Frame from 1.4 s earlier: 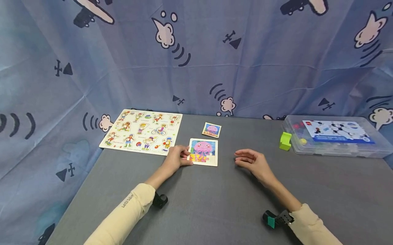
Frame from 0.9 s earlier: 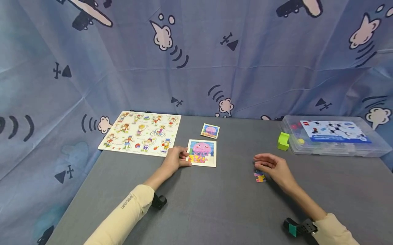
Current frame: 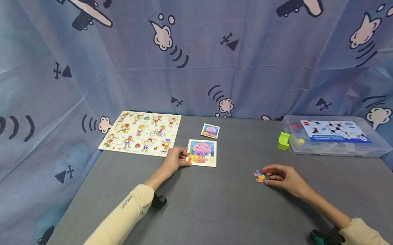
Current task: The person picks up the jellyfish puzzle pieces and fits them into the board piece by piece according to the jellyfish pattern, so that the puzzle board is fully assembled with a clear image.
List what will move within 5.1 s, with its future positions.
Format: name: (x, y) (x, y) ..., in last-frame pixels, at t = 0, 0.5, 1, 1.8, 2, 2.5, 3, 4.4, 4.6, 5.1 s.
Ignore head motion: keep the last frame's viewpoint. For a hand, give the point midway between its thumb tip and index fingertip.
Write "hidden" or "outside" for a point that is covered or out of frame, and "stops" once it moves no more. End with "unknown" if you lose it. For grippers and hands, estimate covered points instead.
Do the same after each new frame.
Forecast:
colorful jellyfish puzzle piece: (260, 176) (260, 176) (264, 173) (260, 166) (255, 165) (240, 161) (226, 158) (211, 158) stops
right hand: (269, 175) (269, 175) (272, 172) (269, 167) (264, 166) (249, 161) (235, 158) (218, 159) stops

